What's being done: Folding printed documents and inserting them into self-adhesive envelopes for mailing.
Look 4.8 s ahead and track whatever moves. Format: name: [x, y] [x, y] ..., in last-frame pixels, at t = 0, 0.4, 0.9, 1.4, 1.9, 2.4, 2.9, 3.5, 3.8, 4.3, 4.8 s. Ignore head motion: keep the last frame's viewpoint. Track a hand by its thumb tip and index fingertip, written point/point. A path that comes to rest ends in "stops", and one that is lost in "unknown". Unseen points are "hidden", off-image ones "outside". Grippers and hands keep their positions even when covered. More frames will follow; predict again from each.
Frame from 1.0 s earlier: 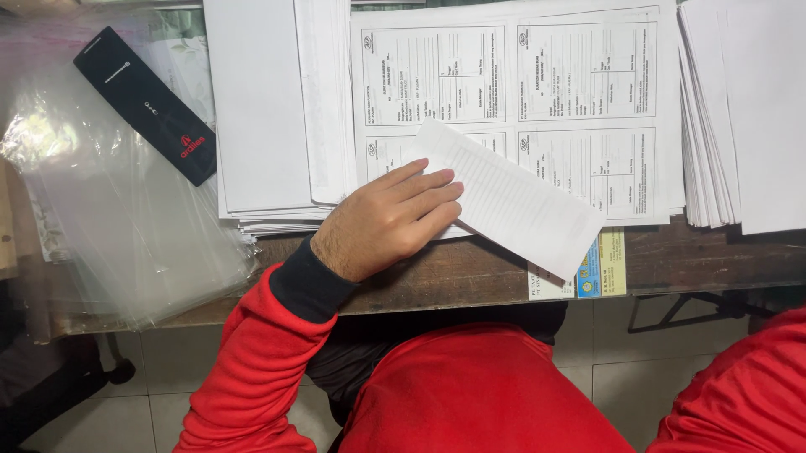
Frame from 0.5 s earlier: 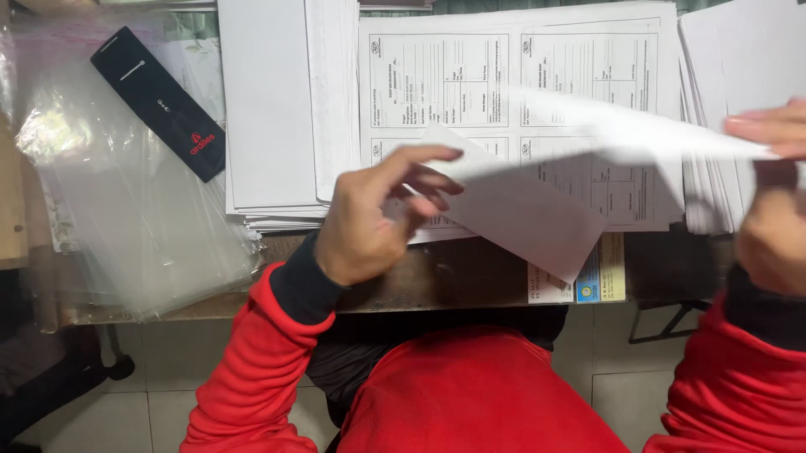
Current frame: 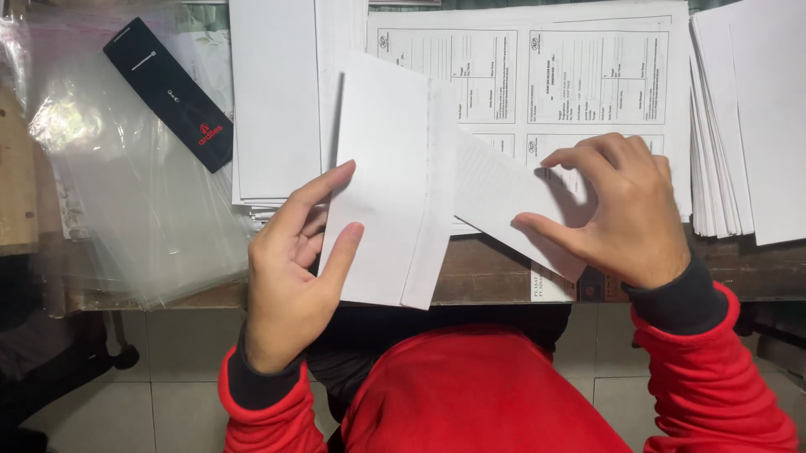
folded white printed sheet: [514, 204] [515, 203] [540, 181] [532, 222] hidden hidden hidden [656, 159] [617, 206] [566, 204] [558, 189]
white self-adhesive envelope: [390, 182] [374, 202] [431, 190] [480, 214] [483, 209] [499, 224] [511, 234] [494, 224] [487, 221] [482, 227] [481, 232]
left hand: [358, 227]/[352, 172] [364, 261]/[358, 205] [420, 251]/[424, 206] [492, 281]/[488, 206] [449, 258]/[439, 189] [502, 248]/[548, 237] [533, 292]/[545, 224] [506, 218]/[523, 232] [498, 209]/[522, 232] [500, 216]/[522, 233] [498, 214]/[514, 232]
right hand: [524, 223]/[554, 169] [526, 220]/[561, 197] [559, 206]/[577, 135] [526, 214]/[513, 195] [556, 199]/[588, 242] [562, 199]/[558, 226] [554, 202]/[548, 232] [669, 172]/[674, 147] [648, 205]/[636, 179] [560, 194]/[544, 182] [561, 192]/[557, 192]

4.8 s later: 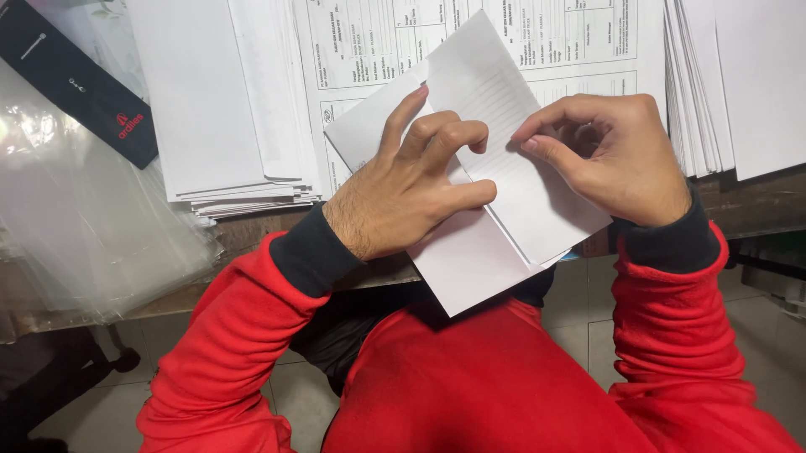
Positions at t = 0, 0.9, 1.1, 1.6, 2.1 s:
folded white printed sheet: [516, 141] [514, 238] [509, 241] hidden hidden
white self-adhesive envelope: [438, 199] [451, 185] [446, 188] [448, 154] [423, 173]
left hand: [456, 177]/[473, 195] [469, 167]/[484, 182] [467, 164]/[477, 181] [461, 152]/[453, 177] [482, 187]/[463, 128]
right hand: [522, 144]/[517, 145] [504, 184]/[495, 157] [481, 188]/[488, 160] [534, 223]/[545, 141] [502, 216]/[489, 189]

